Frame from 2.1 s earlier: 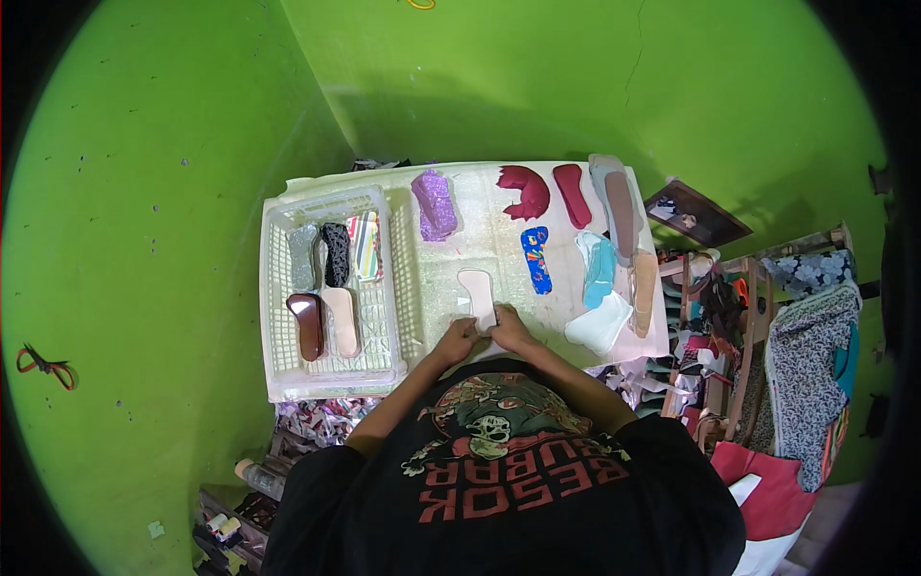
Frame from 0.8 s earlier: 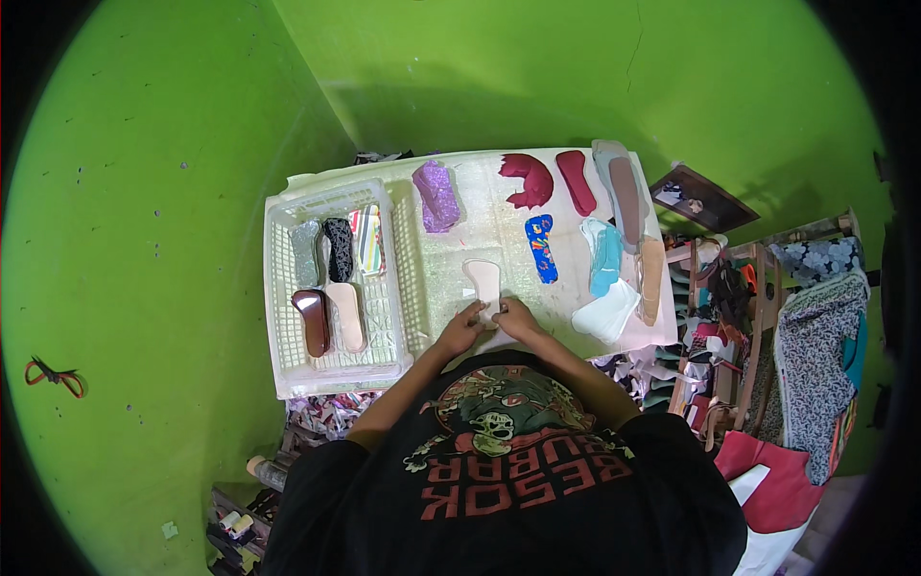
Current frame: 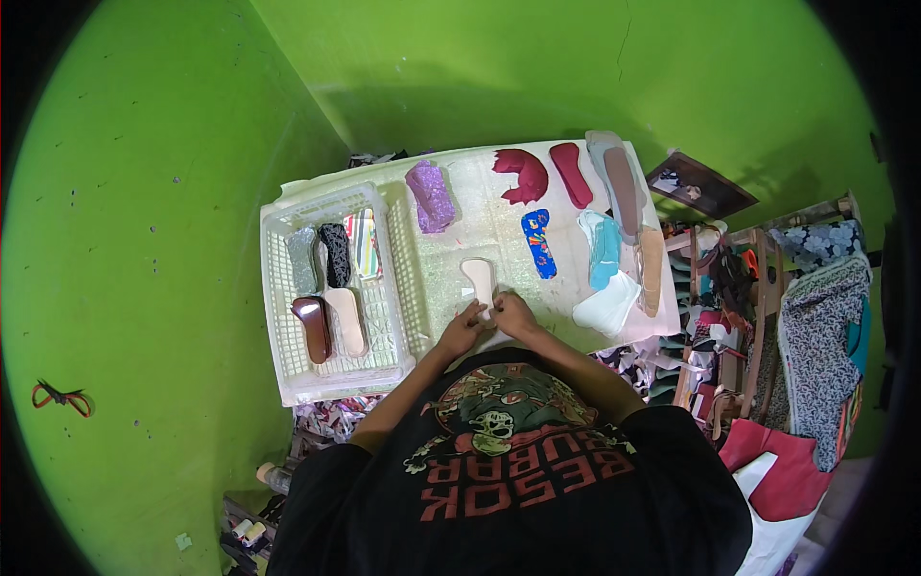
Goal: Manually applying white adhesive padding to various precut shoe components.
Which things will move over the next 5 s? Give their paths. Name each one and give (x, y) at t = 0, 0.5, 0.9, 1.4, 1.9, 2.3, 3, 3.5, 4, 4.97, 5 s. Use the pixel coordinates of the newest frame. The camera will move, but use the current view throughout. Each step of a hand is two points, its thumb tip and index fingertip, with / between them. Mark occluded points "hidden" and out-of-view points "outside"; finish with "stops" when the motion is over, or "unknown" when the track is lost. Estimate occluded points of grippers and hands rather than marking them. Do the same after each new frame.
pale pink insole piece: (481, 287) (476, 305) (459, 296) (409, 288) (352, 301) (350, 311) (354, 315) (352, 314) (342, 313) (345, 324) (345, 324)
left hand: (484, 327)/(485, 304) (469, 305)/(467, 300) (459, 306)/(451, 280) (410, 314)/(390, 288) (357, 334)/(363, 326) (355, 341)/(356, 326) (363, 348)/(359, 331) (372, 348)/(363, 331) (378, 336)/(373, 320) (473, 312)/(473, 289) (476, 313)/(474, 291)
right hand: (491, 312)/(497, 304) (483, 305)/(479, 295) (466, 282)/(463, 284) (418, 268)/(419, 264) (361, 277)/(361, 268) (357, 297)/(350, 285) (365, 314)/(356, 292) (364, 318)/(356, 295) (356, 319)/(355, 305) (471, 298)/(468, 282) (473, 299)/(472, 282)

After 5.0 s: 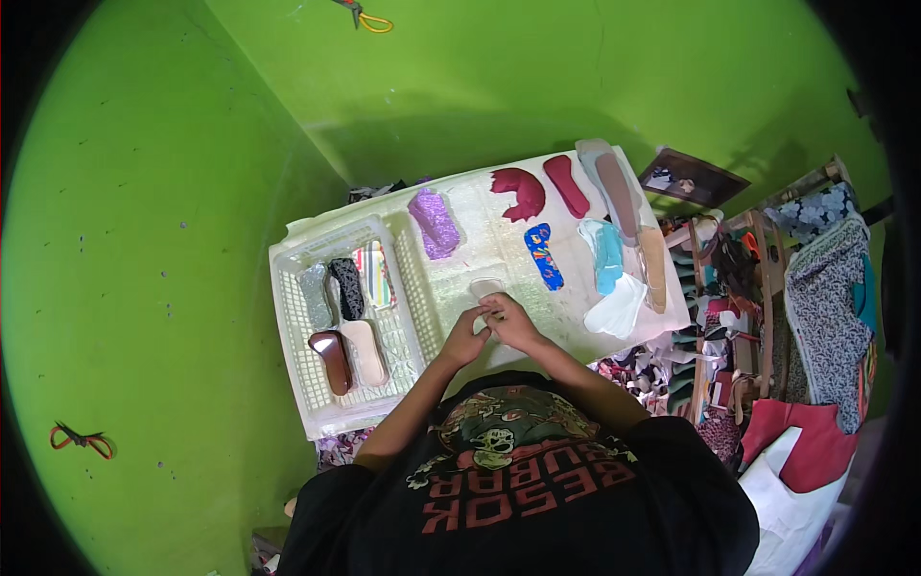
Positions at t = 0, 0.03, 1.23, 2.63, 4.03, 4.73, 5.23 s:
pale pink insole piece: (488, 288) (488, 288) (494, 305) (496, 308) (524, 313) (510, 332) (502, 324)
left hand: (489, 330)/(487, 308) (492, 331)/(488, 310) (505, 338)/(499, 327) (500, 338)/(498, 329) (518, 339)/(514, 347) (489, 317)/(493, 332) (489, 334)/(496, 332)
right hand: (486, 317)/(483, 302) (488, 318)/(486, 302) (504, 342)/(508, 324) (510, 348)/(515, 332) (527, 300)/(528, 301) (509, 315)/(511, 320) (505, 308)/(505, 311)

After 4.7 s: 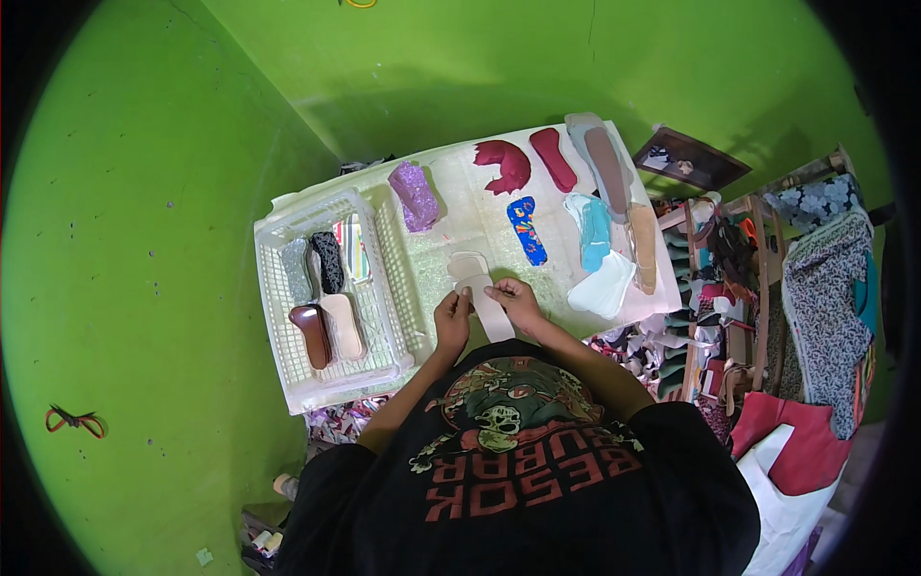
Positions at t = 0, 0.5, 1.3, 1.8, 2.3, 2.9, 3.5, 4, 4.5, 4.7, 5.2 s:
pale pink insole piece: (488, 307) (481, 298) (408, 284) (347, 297) (349, 313) (351, 314) (352, 313) (342, 323) stops
left hand: (467, 291)/(471, 307) (467, 308)/(475, 306) (424, 323)/(425, 330) (353, 327)/(349, 327) (368, 338)/(361, 327) (377, 342)/(373, 341) (384, 344)/(369, 328) (378, 314)/(375, 299) (454, 300)/(457, 288) (471, 314)/(468, 295) (482, 312)/(469, 295)
right hand: (488, 289)/(490, 294) (484, 282)/(485, 285) (417, 259)/(420, 246) (352, 275)/(350, 272) (357, 306)/(351, 300) (368, 309)/(361, 302) (372, 312)/(361, 296) (377, 307)/(364, 292) (459, 289)/(452, 280) (472, 304)/(470, 292) (488, 312)/(496, 283)

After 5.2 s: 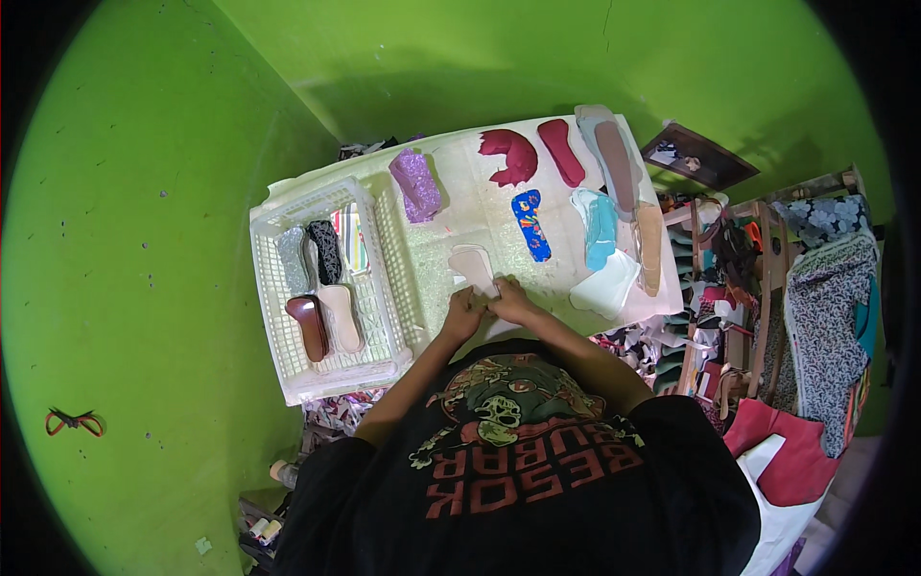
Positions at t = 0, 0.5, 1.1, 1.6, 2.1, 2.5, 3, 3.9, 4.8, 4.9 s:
pale pink insole piece: (478, 272) (480, 267) (474, 286) (485, 277) (478, 269) (433, 272) (345, 288) (347, 308) stops
left hand: (484, 306)/(470, 287) (487, 302)/(477, 284) (473, 292)/(465, 276) (488, 296)/(473, 272) (485, 306)/(481, 287) (442, 311)/(429, 286) (358, 323)/(353, 308) (369, 338)/(368, 330) (367, 319)/(365, 302) (369, 312)/(370, 299)
right hand: (490, 306)/(499, 277) (487, 300)/(490, 286) (486, 297)/(484, 280) (492, 270)/(490, 251) (487, 254)/(486, 244) (442, 245)/(443, 236) (363, 263)/(357, 252) (366, 298)/(351, 289) (372, 300)/(359, 285) (390, 293)/(378, 277)

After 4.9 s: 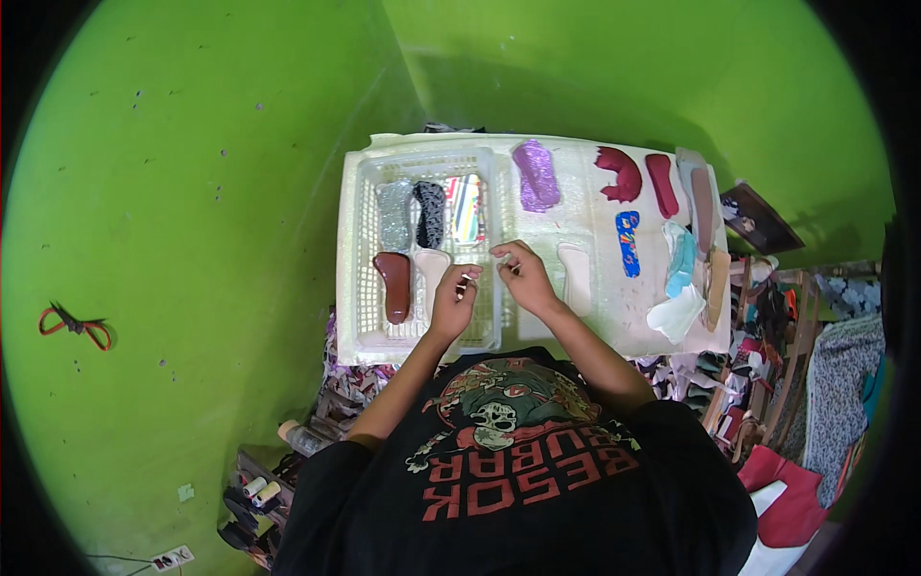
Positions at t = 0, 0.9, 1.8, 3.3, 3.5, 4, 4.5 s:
pale pink insole piece: (577, 278) (577, 278) (581, 272) (600, 281) stops
left hand: (473, 285)/(479, 272) (564, 306)/(563, 290) (579, 320)/(570, 290) (589, 310)/(592, 296) (592, 311)/(589, 311) (584, 312)/(588, 308) (584, 308)/(585, 304)
right hand: (503, 271)/(496, 253) (579, 298)/(587, 280) (578, 296)/(585, 283) (596, 263)/(591, 261) (599, 259)/(595, 256) stops

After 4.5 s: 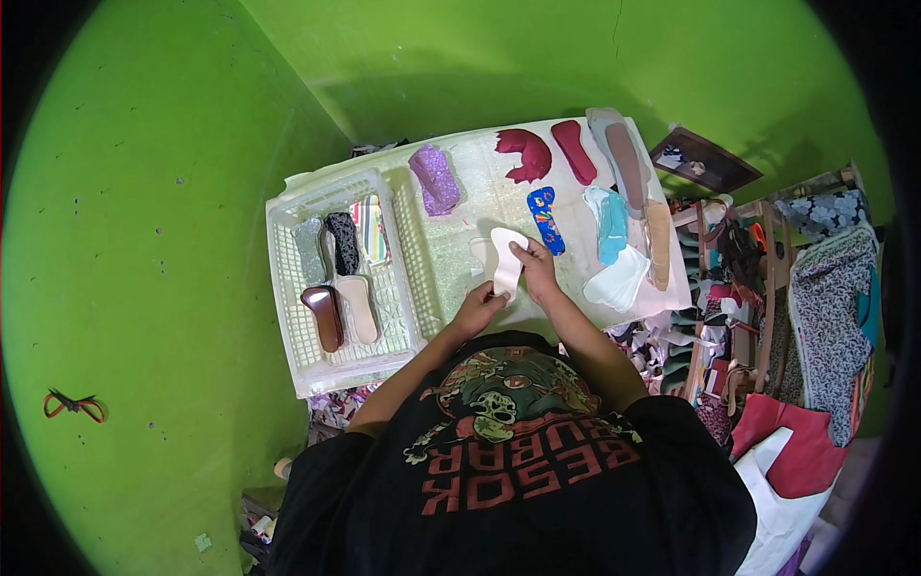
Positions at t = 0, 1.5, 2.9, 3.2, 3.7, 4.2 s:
pale pink insole piece: (508, 265) (360, 289) (363, 297) (359, 297) (358, 306) (358, 306)
left hand: (507, 298)/(510, 294) (361, 327)/(357, 316) (393, 335)/(384, 316) (391, 335)/(382, 316) (386, 300)/(384, 294) (473, 295)/(471, 285)
right hand: (512, 243)/(509, 241) (368, 274)/(367, 268) (379, 287)/(366, 268) (375, 304)/(364, 284) (380, 286)/(370, 273) (466, 284)/(467, 263)

